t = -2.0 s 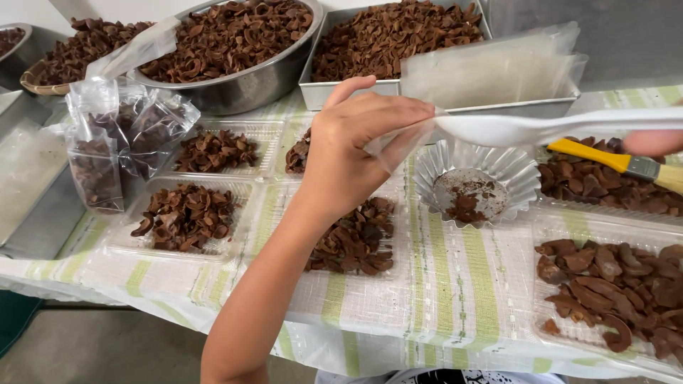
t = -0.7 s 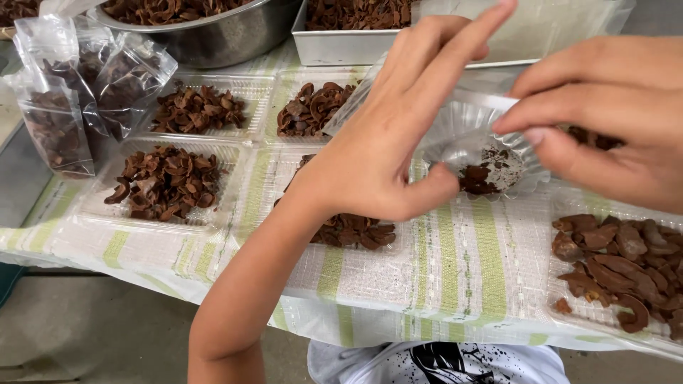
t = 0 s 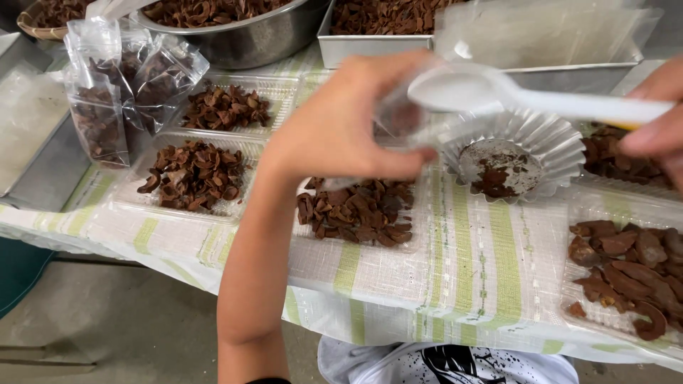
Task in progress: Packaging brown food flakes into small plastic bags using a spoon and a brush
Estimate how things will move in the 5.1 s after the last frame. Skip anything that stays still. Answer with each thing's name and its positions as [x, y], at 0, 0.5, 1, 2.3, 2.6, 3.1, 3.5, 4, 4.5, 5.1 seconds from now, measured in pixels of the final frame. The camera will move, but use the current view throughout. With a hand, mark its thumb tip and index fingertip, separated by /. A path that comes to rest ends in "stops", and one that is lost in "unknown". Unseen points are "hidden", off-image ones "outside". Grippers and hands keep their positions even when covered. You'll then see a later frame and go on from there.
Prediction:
white plastic spoon: [523, 99] [478, 192] [431, 190] hidden [471, 143] [436, 169] [439, 141] [394, 143] [370, 138] [426, 161]
small clear plastic bag: [406, 119] [305, 148] [307, 244] [309, 198] [303, 190] [309, 189] [315, 189] [331, 197] [317, 190] [291, 104]
left hand: [429, 152]/[462, 91] [320, 175]/[291, 96] [330, 278]/[284, 197] [341, 221]/[271, 158] [329, 198]/[258, 144] [331, 199]/[256, 142] [338, 205]/[268, 137] [356, 216]/[287, 137] [335, 209]/[274, 141] [315, 135]/[267, 53]
right hand: [621, 143]/[603, 133] [518, 216]/[485, 180] [492, 194]/[446, 172] unknown

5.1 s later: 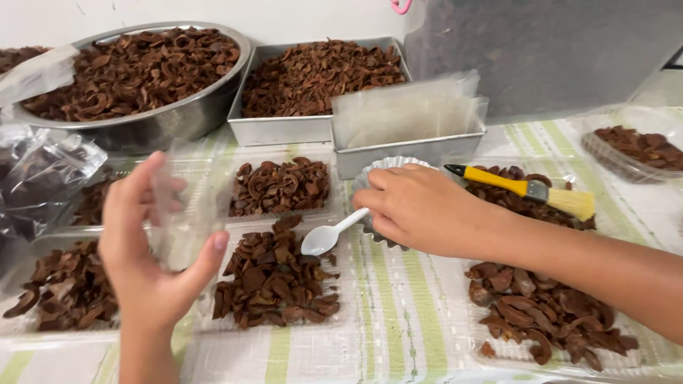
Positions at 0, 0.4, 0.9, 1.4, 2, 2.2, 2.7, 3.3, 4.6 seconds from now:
white plastic spoon: [337, 228] [335, 239] [342, 159] [328, 165] [327, 206] [330, 213] [337, 223] [276, 185] [323, 189]
small clear plastic bag: [192, 203] [228, 217] [235, 223] [212, 222] [212, 219] [217, 218] [218, 219] [236, 229] [254, 240]
left hand: [221, 228]/[161, 160] [248, 239]/[203, 173] [255, 248]/[220, 177] [232, 234]/[188, 177] [236, 233]/[191, 176] [239, 235]/[195, 178] [240, 236]/[199, 176] [257, 256]/[220, 184] [275, 268]/[247, 191]
right hand: [374, 211]/[367, 209] [373, 221]/[361, 221] [393, 140]/[380, 146] [362, 141]/[377, 136] [352, 191]/[352, 187] [359, 200]/[349, 197] [380, 205]/[365, 211] [357, 180]/[320, 165] [371, 167]/[343, 169]

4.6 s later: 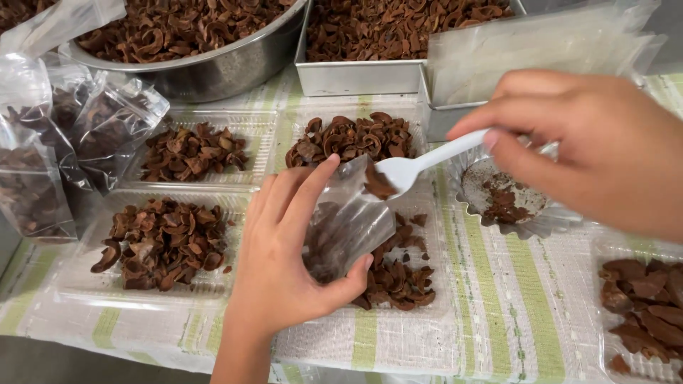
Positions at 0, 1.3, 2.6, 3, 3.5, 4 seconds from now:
white plastic spoon: [422, 162] [444, 219] [433, 199] [409, 200] [438, 130] [454, 177]
small clear plastic bag: [344, 222] [329, 210] [329, 210] [330, 214] [331, 211] [327, 209]
left hand: [367, 256]/[336, 163] [353, 239]/[316, 156] [354, 242]/[310, 153] [353, 243]/[311, 152] [355, 241]/[313, 152] [353, 239]/[308, 150]
right hand: [493, 138]/[449, 138] [495, 193]/[473, 209] [468, 182]/[456, 181] [456, 188]/[440, 187] [510, 109]/[481, 122] [496, 160]/[481, 153]

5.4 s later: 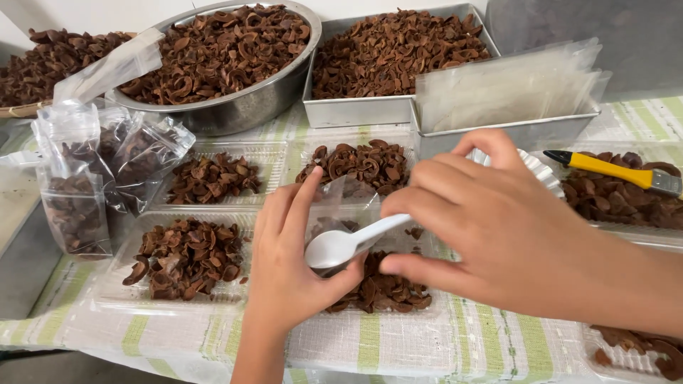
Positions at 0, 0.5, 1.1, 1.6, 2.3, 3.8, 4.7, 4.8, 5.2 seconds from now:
white plastic spoon: [357, 238] [358, 202] [467, 231] [506, 226] [553, 220] [657, 156] [392, 231] [395, 226] [449, 132]
small clear plastic bag: [341, 219] [345, 192] [345, 222] [321, 208] [304, 204] [306, 198] [336, 84] [336, 85] [331, 182]
clear plastic tray of large brown flakes: [638, 341] [638, 341] [638, 341] [638, 341] outside hidden hidden hidden hidden
left hand: [360, 254]/[320, 172] [358, 246]/[310, 170] [341, 229]/[296, 177] [333, 221]/[286, 173] [323, 223]/[279, 174] [323, 222]/[285, 172] [333, 130]/[319, 51] [330, 127]/[320, 53] [304, 224]/[311, 172]
right hand: [385, 265]/[392, 214] [361, 200]/[405, 179] [511, 228]/[511, 220] [469, 341]/[448, 314] [593, 245]/[584, 231] [636, 193]/outside [397, 214]/[422, 205] [401, 212]/[425, 205] [463, 113]/[498, 122]

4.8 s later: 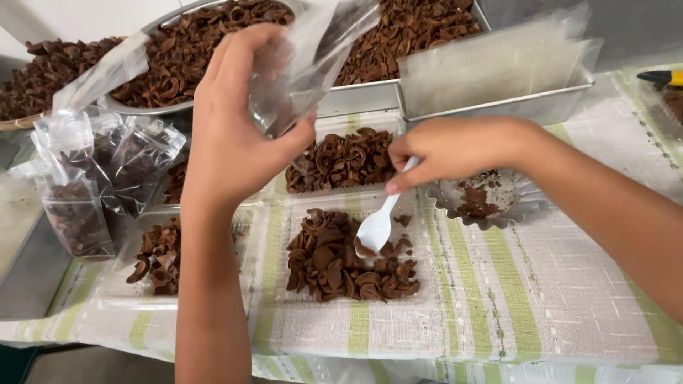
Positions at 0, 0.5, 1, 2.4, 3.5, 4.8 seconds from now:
white plastic spoon: [385, 210] [433, 110] [423, 49] [369, 112] [399, 169] [354, 214]
small clear plastic bag: [304, 69] [317, 169] [292, 145] [306, 152] [307, 151] [302, 145]
left hand: [304, 114]/[284, 38] [292, 213]/[297, 161] [278, 192]/[277, 157] [302, 194]/[302, 154] [297, 196]/[292, 155] [292, 190]/[280, 147]
right hand: [390, 195]/[416, 187] [446, 89]/[484, 96] [438, 38]/[482, 49] [396, 98]/[423, 88] [422, 147]/[435, 161] [369, 200]/[397, 199]

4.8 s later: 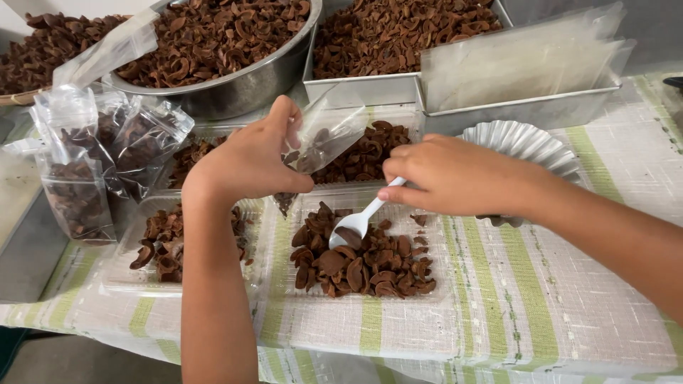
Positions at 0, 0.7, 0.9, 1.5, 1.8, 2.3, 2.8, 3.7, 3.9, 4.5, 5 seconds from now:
white plastic spoon: [366, 214] [402, 107] [439, 76] [402, 217] [427, 158] [418, 116] [477, 137] [422, 221] [418, 213] [433, 95] [458, 140]
small clear plastic bag: [318, 141] [329, 157] [335, 150] [330, 151] [332, 160] [340, 160] [328, 136] [330, 139] [330, 140] [336, 149] [330, 146]
left hand: [305, 187]/[294, 142] [315, 198]/[309, 154] [323, 193]/[315, 149] [334, 197]/[309, 145] [329, 211]/[314, 150] [334, 212]/[331, 159] [329, 179]/[315, 135] [328, 180]/[316, 137] [325, 181]/[315, 141] [321, 194]/[322, 147] [321, 190]/[316, 144]
right hand: [382, 201]/[410, 202] [435, 95]/[447, 89] [480, 62]/[510, 52] [419, 195]/[431, 200] [463, 130]/[469, 149] [455, 95]/[465, 108] [484, 121]/[497, 116] [428, 202]/[443, 196] [426, 188]/[442, 195] [465, 72]/[482, 87] [477, 122]/[502, 122]

